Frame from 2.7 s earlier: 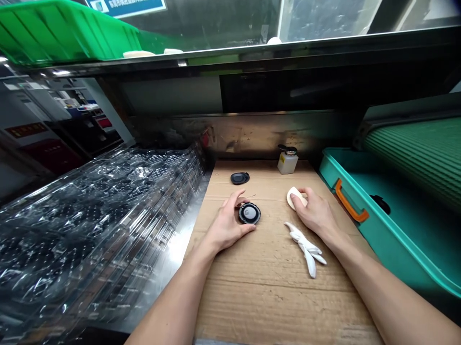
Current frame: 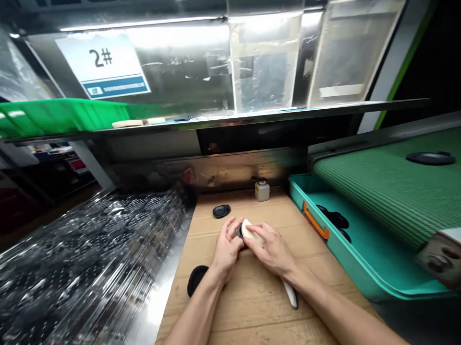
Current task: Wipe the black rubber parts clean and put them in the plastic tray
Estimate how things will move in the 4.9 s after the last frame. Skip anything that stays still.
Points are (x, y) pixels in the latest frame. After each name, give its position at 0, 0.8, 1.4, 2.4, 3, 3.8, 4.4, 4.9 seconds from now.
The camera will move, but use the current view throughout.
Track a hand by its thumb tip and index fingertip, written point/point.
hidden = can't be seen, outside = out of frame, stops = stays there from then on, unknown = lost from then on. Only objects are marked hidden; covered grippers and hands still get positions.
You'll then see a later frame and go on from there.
round white sponge pad: (248, 230) (249, 226) (241, 239) (247, 236) (250, 249) (242, 237) (251, 230) (253, 234)
black oval rubber part: (241, 231) (245, 242) hidden (241, 240) (244, 237) (240, 244) (250, 243) (246, 239)
left hand: (246, 236)/(237, 216) (238, 229)/(250, 228) (238, 229)/(250, 228) (238, 229)/(248, 225) (240, 229)/(249, 227) (238, 229)/(248, 227) (235, 234)/(252, 229) (232, 231)/(245, 229)
right hand: (250, 240)/(245, 228) (248, 242)/(246, 229) (246, 244)/(241, 233) (247, 238)/(250, 233) (250, 242)/(250, 245) (247, 234)/(249, 229) stops

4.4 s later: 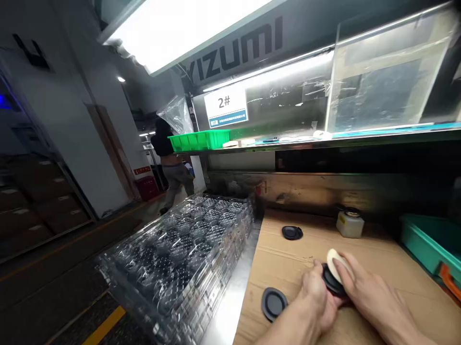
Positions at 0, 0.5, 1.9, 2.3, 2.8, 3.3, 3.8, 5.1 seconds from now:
round white sponge pad: (336, 265) (341, 271) (366, 269) (365, 271) (363, 269) (366, 266) (367, 267) hidden
black oval rubber part: (333, 280) (328, 272) (364, 280) (353, 278) (334, 288) (299, 225) (299, 225) hidden
left hand: (315, 261)/(339, 264) (311, 256)/(329, 260) (389, 307)/(348, 253) (371, 293)/(344, 261) (345, 302)/(337, 275) (301, 233)/(295, 213) (301, 235)/(297, 222) outside
right hand: (332, 267)/(333, 261) (338, 273)/(334, 265) (369, 265)/(371, 267) (369, 266)/(371, 267) (369, 266)/(371, 268) (372, 265)/(373, 267) (374, 265)/(374, 268) unknown

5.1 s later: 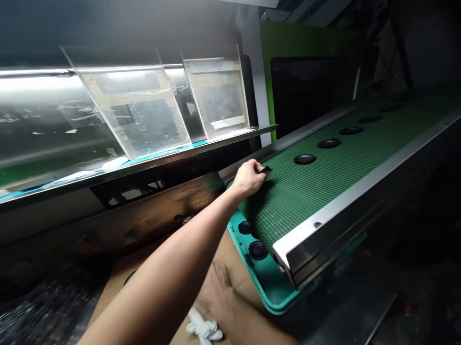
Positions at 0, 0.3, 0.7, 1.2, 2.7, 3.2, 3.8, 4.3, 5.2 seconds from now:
round white sponge pad: hidden (188, 277) (167, 290) (144, 321) (153, 326) (157, 305) (163, 324) (159, 333) (173, 284)
black oval rubber part: (264, 170) (165, 269) (157, 318) (157, 305) (148, 321) (151, 324) (157, 320) (153, 325) (158, 321)
left hand: (273, 173)/(263, 173) (174, 258)/(170, 247) (144, 310)/(151, 300) (140, 309)/(153, 295) (143, 310)/(151, 300) (143, 311)/(158, 297) (147, 310)/(160, 296) (148, 311)/(159, 301) (147, 311)/(158, 303)

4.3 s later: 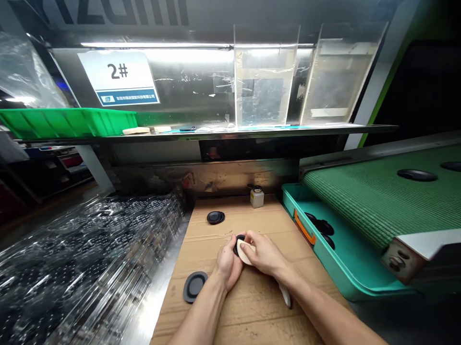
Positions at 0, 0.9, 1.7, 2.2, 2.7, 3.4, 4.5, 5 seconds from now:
round white sponge pad: (245, 252) (252, 227) (242, 244) (268, 229) (266, 229) (264, 229) (265, 227) hidden
black oval rubber part: (240, 245) (240, 245) (237, 249) (253, 253) (254, 250) (196, 285) (203, 286) hidden
black oval rubber part: (328, 241) (328, 241) (328, 241) (328, 241) (328, 241) (328, 241) (328, 241) (323, 224)
left hand: (238, 235)/(244, 233) (234, 235)/(243, 234) (237, 235)/(245, 231) (265, 262)/(250, 231) (269, 262)/(245, 227) (203, 269)/(201, 273) (224, 281)/(218, 256) (361, 228)/(354, 219)
right hand: (247, 242)/(249, 242) (257, 227)/(261, 227) (244, 237)/(247, 236) (271, 222)/(275, 224) unknown

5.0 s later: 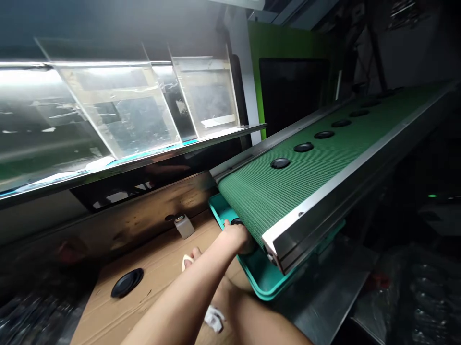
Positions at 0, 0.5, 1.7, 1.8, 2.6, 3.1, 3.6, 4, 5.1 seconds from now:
round white sponge pad: hidden hidden (154, 305) (163, 282) (155, 294) (148, 320) (149, 321) (150, 306) (165, 308)
black oval rubber part: (242, 234) (235, 219) (158, 307) (165, 298) (161, 308) (157, 306) (157, 312) (160, 310) (166, 305)
left hand: (262, 230)/(254, 225) (239, 217)/(234, 219) (133, 305)/(152, 289) (136, 305)/(150, 289) (140, 305)/(157, 288) (137, 305)/(149, 292) (142, 305)/(154, 294) stops

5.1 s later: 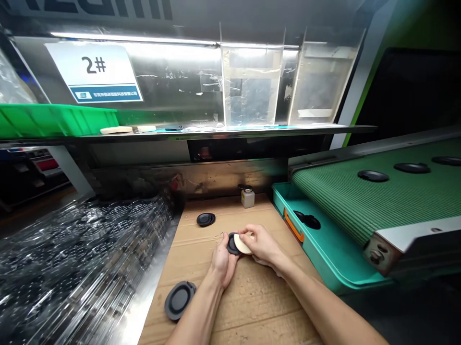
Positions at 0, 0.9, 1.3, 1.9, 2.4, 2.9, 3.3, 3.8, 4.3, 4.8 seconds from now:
round white sponge pad: (242, 243) (243, 227) (245, 233) (248, 229) (241, 230) (258, 224) (257, 227) (257, 227) (257, 228) (242, 253)
black oval rubber part: (234, 243) (235, 246) (236, 245) (238, 247) (235, 244) (233, 242) (242, 235) (246, 243) (242, 243) (230, 241)
left hand: (228, 233)/(237, 232) (230, 232)/(240, 233) (234, 236)/(242, 235) (235, 236)/(243, 235) (229, 234)/(238, 230) (228, 233)/(235, 230) (242, 240)/(236, 226) (257, 255)/(238, 224) (252, 251)/(236, 224) (225, 234)/(232, 231)
right hand: (241, 238)/(240, 239) (246, 224)/(246, 224) (247, 228)/(242, 228) (251, 224)/(249, 223) (240, 235)/(239, 228) (262, 220)/(260, 217) (262, 222)/(260, 221) (261, 223)/(261, 221) (259, 224)/(259, 222) (239, 244)/(237, 247)

